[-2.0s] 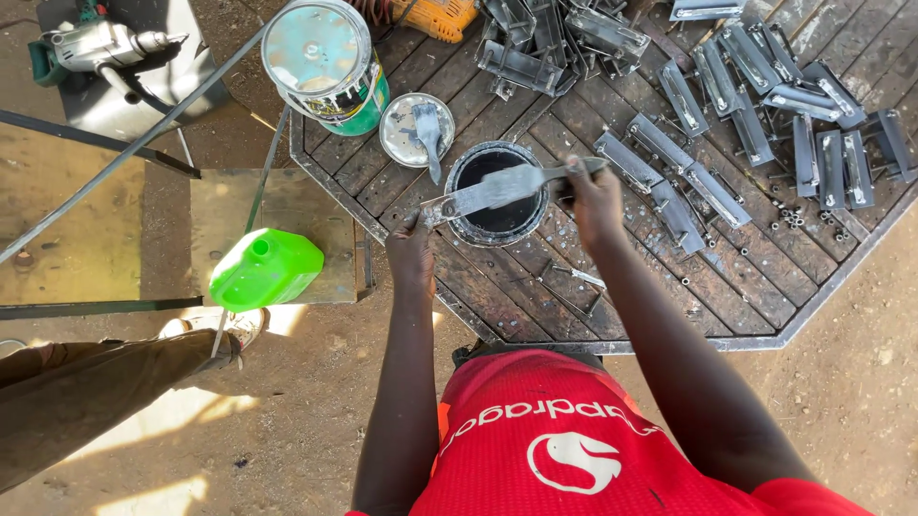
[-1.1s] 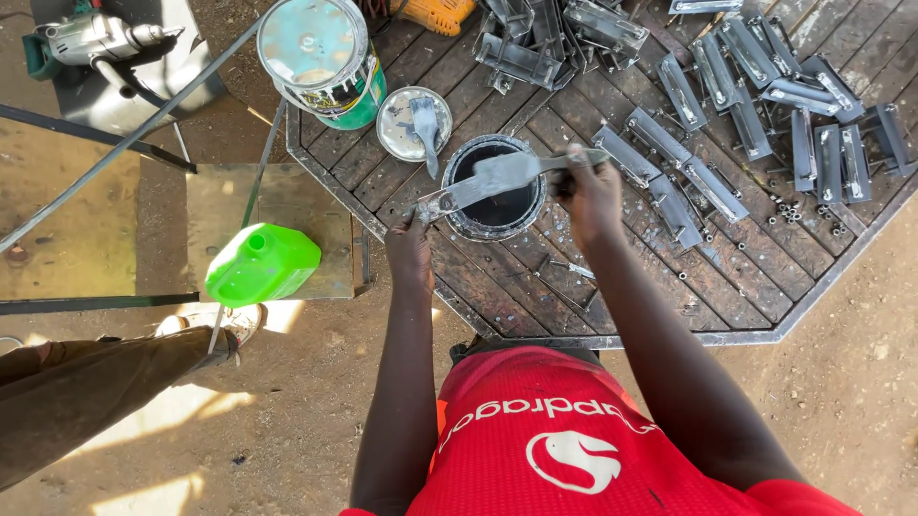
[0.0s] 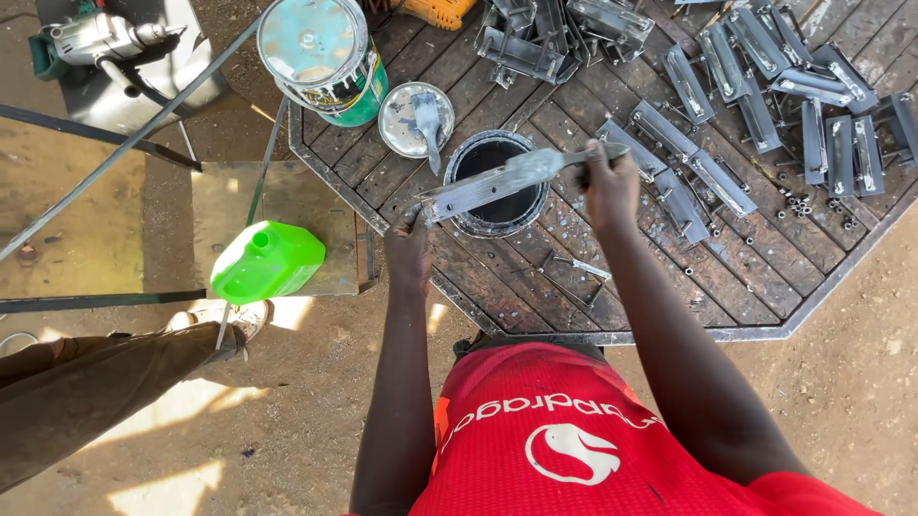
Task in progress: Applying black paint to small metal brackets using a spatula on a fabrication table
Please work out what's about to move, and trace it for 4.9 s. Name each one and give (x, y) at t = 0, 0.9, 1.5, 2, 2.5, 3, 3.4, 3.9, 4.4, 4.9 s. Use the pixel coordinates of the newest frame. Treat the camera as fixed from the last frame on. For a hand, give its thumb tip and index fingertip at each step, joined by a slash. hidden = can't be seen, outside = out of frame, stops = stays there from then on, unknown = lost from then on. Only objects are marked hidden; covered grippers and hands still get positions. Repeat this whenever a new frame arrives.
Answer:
paint-covered wide brush: (559, 162) (569, 164) (508, 146) (571, 153) (562, 163) (527, 147) (604, 169) (594, 153) (547, 155) (550, 150)
metal angle bracket with holes: (478, 192) (478, 204) (498, 205) (481, 198) (471, 200) (511, 208) (464, 200) (469, 191) (484, 204) (482, 181)
left hand: (426, 220)/(427, 214) (435, 229)/(443, 225) (454, 219)/(466, 210) (431, 221)/(436, 212) (424, 214)/(426, 204) (463, 216)/(467, 209) (414, 218)/(418, 205) (430, 205)/(431, 195) (486, 197)/(484, 191) (487, 180)/(480, 170)
right hand: (593, 147)/(587, 156) (591, 138)/(592, 155) (522, 113)/(524, 130) (605, 128)/(601, 139) (595, 140)/(588, 154) (557, 119)/(553, 135) (632, 149)/(626, 159) (571, 160)/(563, 156) (499, 200)/(493, 183) (496, 186)/(499, 170)

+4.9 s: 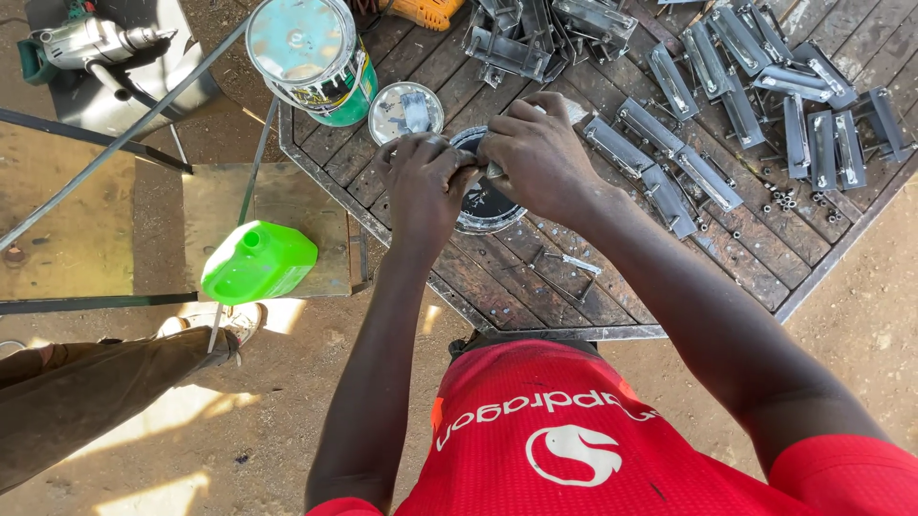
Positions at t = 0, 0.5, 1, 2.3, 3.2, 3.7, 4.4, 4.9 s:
paint-covered wide brush: (536, 140) (539, 168) (541, 177) (516, 195) (513, 182) (519, 184) (539, 158) (523, 171)
metal angle bracket with holes: (470, 172) (470, 186) (454, 140) (474, 205) (472, 223) (476, 212) (478, 206) (478, 185)
left hand: (475, 171)/(468, 161) (467, 175)/(485, 192) (430, 190)/(436, 200) (447, 237)/(443, 248) (438, 247)/(438, 240) (441, 243)/(438, 239) (440, 241)/(439, 245) (441, 222)/(442, 226)
right hand: (483, 177)/(486, 161) (481, 180)/(487, 179) (518, 179)/(514, 174) (523, 172)/(527, 180) (505, 175)/(516, 181) (516, 165)/(524, 178) (545, 144)/(550, 148) (523, 193)/(523, 183)

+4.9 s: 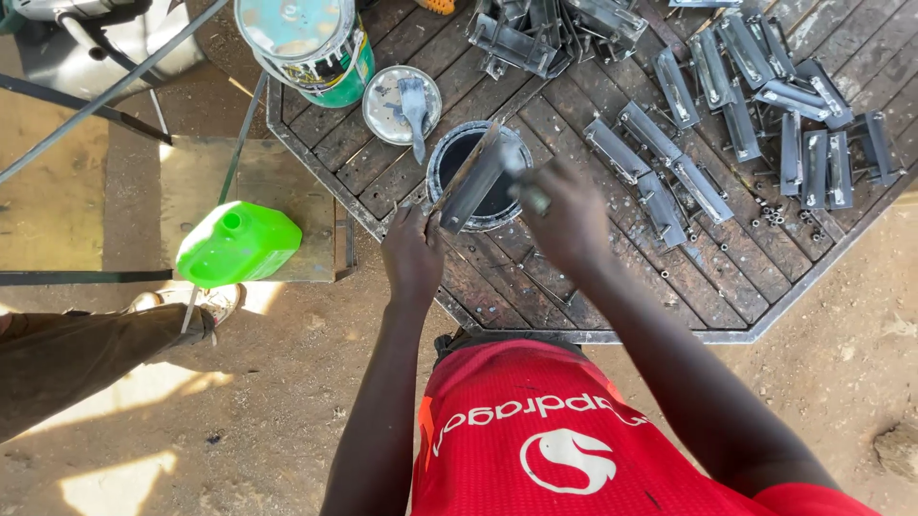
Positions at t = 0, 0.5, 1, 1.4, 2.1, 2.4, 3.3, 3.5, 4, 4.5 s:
paint-covered wide brush: (519, 172) (578, 125) (522, 149) (499, 162) (567, 121) (596, 99) (473, 157) (475, 157) (542, 136) (505, 158)
metal angle bracket with holes: (472, 181) (478, 179) (487, 176) (482, 161) (484, 169) (490, 170) (386, 181) (388, 180) (429, 170) (476, 186)
left hand: (431, 217)/(432, 221) (428, 215)/(425, 218) (440, 189)/(447, 201) (445, 189)/(450, 198) (434, 195)/(441, 196) (433, 190)/(430, 181) (341, 207)/(349, 220) (342, 204)/(349, 211) (383, 194)/(390, 209) (430, 183)/(437, 196)
right hand: (518, 195)/(518, 185) (583, 124)/(584, 119) (529, 143)/(528, 144) (498, 179)/(496, 163) (583, 110)/(576, 107) (618, 93)/(607, 98) (474, 149)/(474, 148) (480, 154)/(482, 159) (558, 130)/(552, 133) (523, 152)/(514, 151)

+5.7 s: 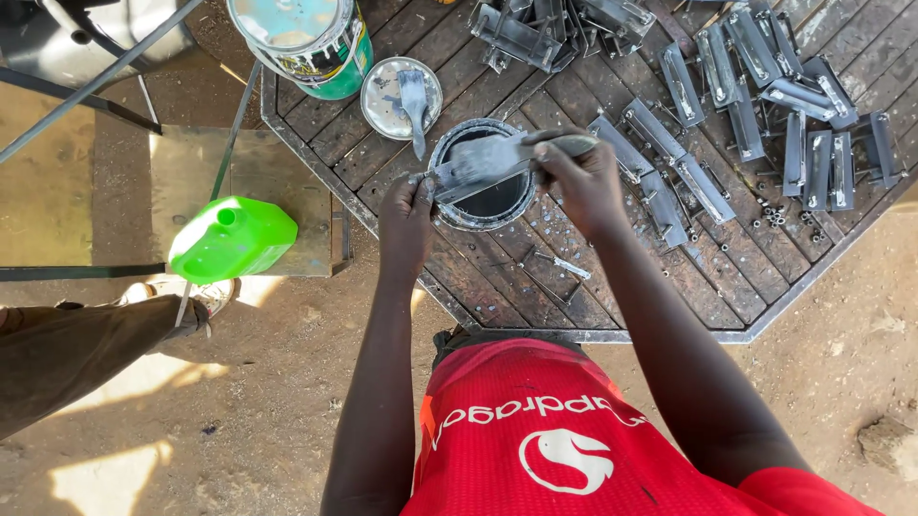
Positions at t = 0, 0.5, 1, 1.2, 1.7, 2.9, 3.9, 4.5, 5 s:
paint-covered wide brush: (522, 152) (549, 134) (621, 117) (567, 147) (534, 156) (631, 145) (558, 161) (593, 148) (648, 162)
metal angle bracket with holes: (479, 178) (489, 172) (479, 177) (488, 182) (502, 193) (498, 197) (515, 187) (517, 180) (493, 182)
left hand: (427, 181)/(437, 193) (429, 178)/(437, 191) (420, 188)/(428, 198) (441, 190)/(446, 210) (452, 197)/(457, 213) (443, 199)/(451, 204) (464, 184)/(473, 189) (453, 182)/(461, 184) (448, 185)/(459, 193)
right hand: (540, 152)/(531, 149) (570, 131)/(561, 125) (647, 104)/(637, 121) (594, 116)/(592, 128) (556, 133)/(553, 145) (652, 125)/(648, 138) (588, 154)/(575, 149) (624, 143)/(614, 136) (647, 150)/(640, 152)

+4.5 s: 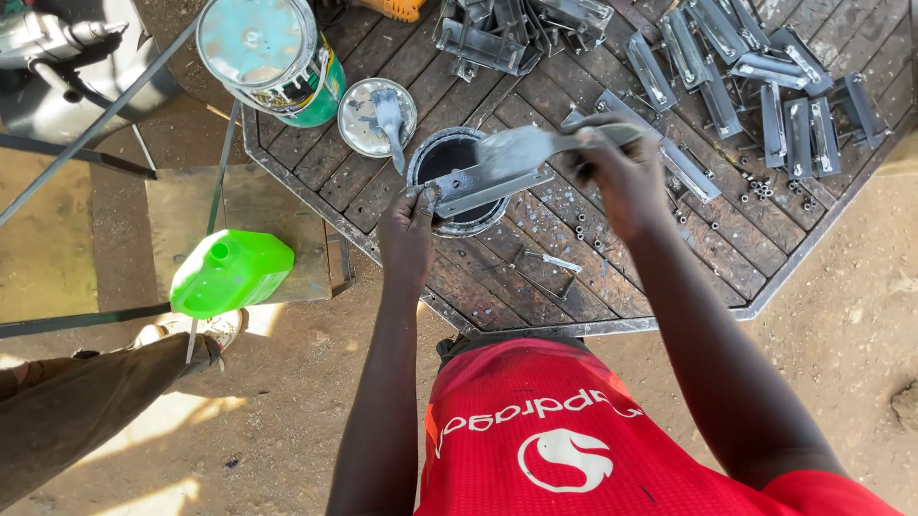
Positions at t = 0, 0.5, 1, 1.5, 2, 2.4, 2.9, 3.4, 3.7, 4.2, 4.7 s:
paint-covered wide brush: (555, 143) (610, 151) (530, 177) (535, 172) (551, 156) (541, 143) (561, 163) (543, 178) (592, 168) (516, 159) (552, 164)
metal angle bracket with holes: (489, 183) (467, 188) (472, 209) (458, 198) (470, 214) (481, 230) (453, 233) (452, 195) (449, 194) (468, 196) (424, 194)
left hand: (426, 193)/(435, 193) (423, 196)/(436, 202) (449, 201)/(461, 211) (456, 201)/(467, 204) (475, 200)/(475, 188) (456, 201)/(459, 196) (412, 216)/(415, 217) (409, 188)/(411, 189) (397, 194)/(401, 192) (422, 196)/(422, 194) (364, 198)/(368, 199)
right hand: (583, 135)/(574, 130) (607, 140)/(601, 142) (485, 211)/(485, 206) (480, 215)/(480, 207) (494, 204)/(495, 194) (494, 168)/(496, 157) (598, 116)/(562, 152) (554, 161)/(552, 169) (615, 144)/(608, 162) (534, 132)/(536, 151) (552, 195)/(552, 183)

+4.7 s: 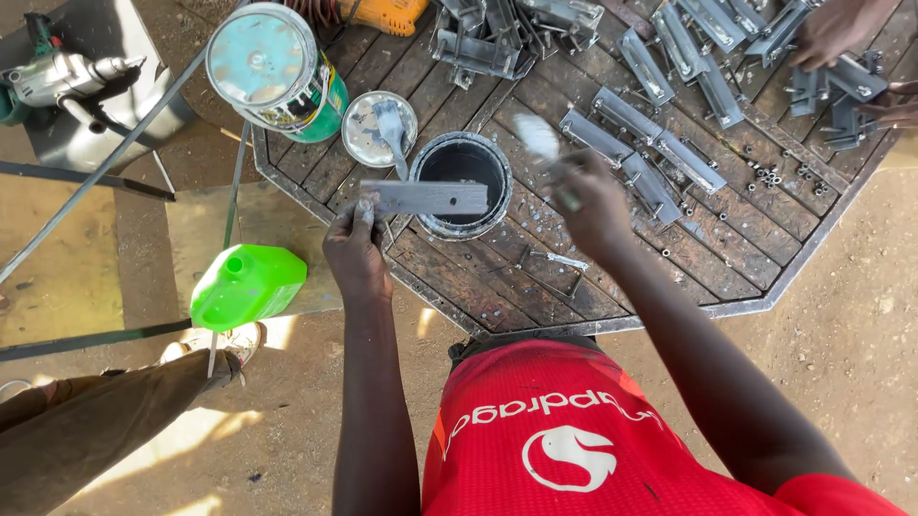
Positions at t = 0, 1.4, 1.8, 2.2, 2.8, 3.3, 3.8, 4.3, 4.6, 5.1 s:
paint-covered wide brush: (549, 162) (490, 168) stops
metal angle bracket with holes: (425, 198) (468, 251) (546, 238) (595, 217) (601, 204) (625, 210) (600, 196) (584, 196) (609, 189) (606, 201)
thin metal strip with two bolts: (562, 259) (578, 266) (666, 226) (707, 217) (666, 216) (674, 220) (624, 202) (592, 198) (612, 192) (617, 198)
left hand: (367, 205)/(371, 205) (419, 258)/(421, 262) (499, 241)/(501, 241) (548, 215)/(551, 214) (557, 198)/(557, 197) (582, 206)/(584, 207) (551, 210)/(552, 209) (524, 212)/(532, 216) (562, 218)/(558, 221) (621, 203)/(601, 227)
right hand: (550, 192)/(549, 180) (574, 262)/(569, 255) (648, 200)/(631, 209) (677, 193)/(659, 199) (642, 219)/(636, 207) (642, 224)/(653, 206) (652, 209)/(641, 204) (610, 218)/(598, 226) (621, 207)/(605, 216) (619, 220)/(609, 228)

